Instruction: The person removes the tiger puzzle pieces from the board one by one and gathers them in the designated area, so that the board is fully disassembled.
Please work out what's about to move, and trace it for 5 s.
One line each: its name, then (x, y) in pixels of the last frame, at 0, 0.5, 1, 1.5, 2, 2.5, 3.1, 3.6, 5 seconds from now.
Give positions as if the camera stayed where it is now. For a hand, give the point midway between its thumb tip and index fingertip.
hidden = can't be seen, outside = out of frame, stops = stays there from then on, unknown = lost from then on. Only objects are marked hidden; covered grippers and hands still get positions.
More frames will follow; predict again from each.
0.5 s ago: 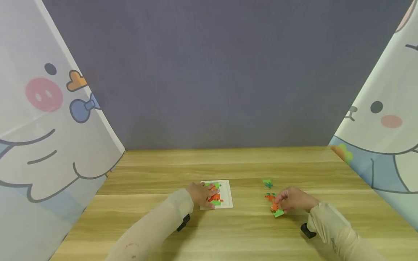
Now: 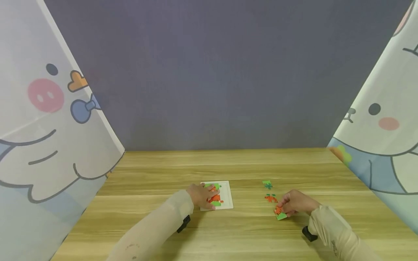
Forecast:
left hand: (217, 205) (217, 204) (217, 205) (215, 202) (206, 203) (210, 210) (213, 211) (213, 211) (216, 213)
right hand: (284, 215) (284, 216) (282, 215) (268, 202) (254, 193) (240, 189) (232, 190) (226, 192) (224, 191)

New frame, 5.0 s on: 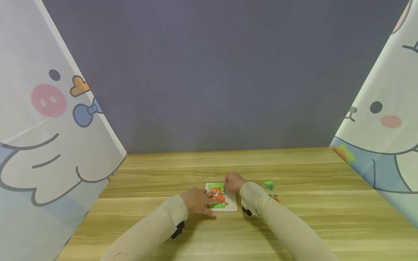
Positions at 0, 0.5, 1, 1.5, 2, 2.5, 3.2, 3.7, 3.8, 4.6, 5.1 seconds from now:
green edge puzzle piece with orange patch: (221, 187) (219, 187) (220, 186) (223, 185) (227, 185) (235, 183) (245, 180) (250, 179) (251, 179) (259, 177) (268, 176)
left hand: (218, 214) (216, 215) (216, 216) (217, 214) (217, 211) (219, 207) (216, 199) stops
right hand: (225, 192) (225, 193) (225, 191) (228, 190) (231, 188) (238, 186) (249, 183) (255, 182) (256, 182) (265, 179) (274, 178)

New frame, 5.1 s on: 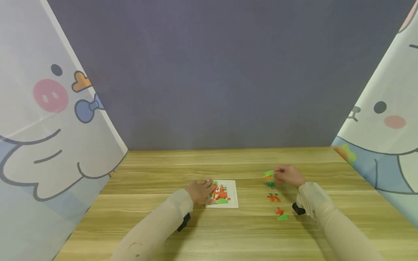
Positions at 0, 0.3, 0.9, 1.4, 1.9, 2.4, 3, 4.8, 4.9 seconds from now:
green edge puzzle piece with orange patch: (269, 175) (274, 174) (277, 174) (280, 177) (283, 178) (283, 180) (284, 181) hidden (284, 183)
right hand: (276, 177) (280, 176) (285, 176) (289, 178) (291, 179) stops

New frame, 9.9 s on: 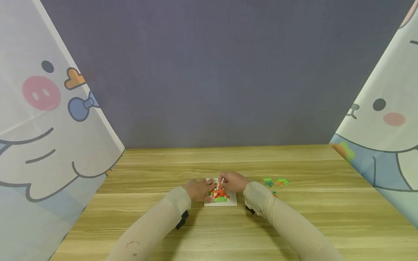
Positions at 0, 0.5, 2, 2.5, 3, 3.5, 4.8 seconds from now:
orange tiger center puzzle piece: (221, 190) (226, 190) (264, 186) (277, 188) (285, 191) (288, 194) (290, 197)
right hand: (220, 189) (225, 187) (263, 183) (278, 185) (287, 188) (291, 192) (292, 194)

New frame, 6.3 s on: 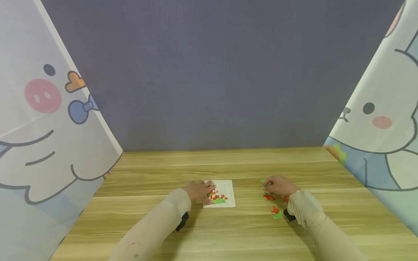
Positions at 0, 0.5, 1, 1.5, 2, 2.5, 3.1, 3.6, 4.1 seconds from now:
green and red-orange edge puzzle piece: (220, 199) (220, 199) (220, 199) (220, 200) (220, 200) (220, 199) (220, 200) (224, 198) (236, 196)
right hand: (266, 192) (239, 194) (226, 203) (225, 205) (226, 205) (226, 204) (225, 206) (229, 203) (240, 201)

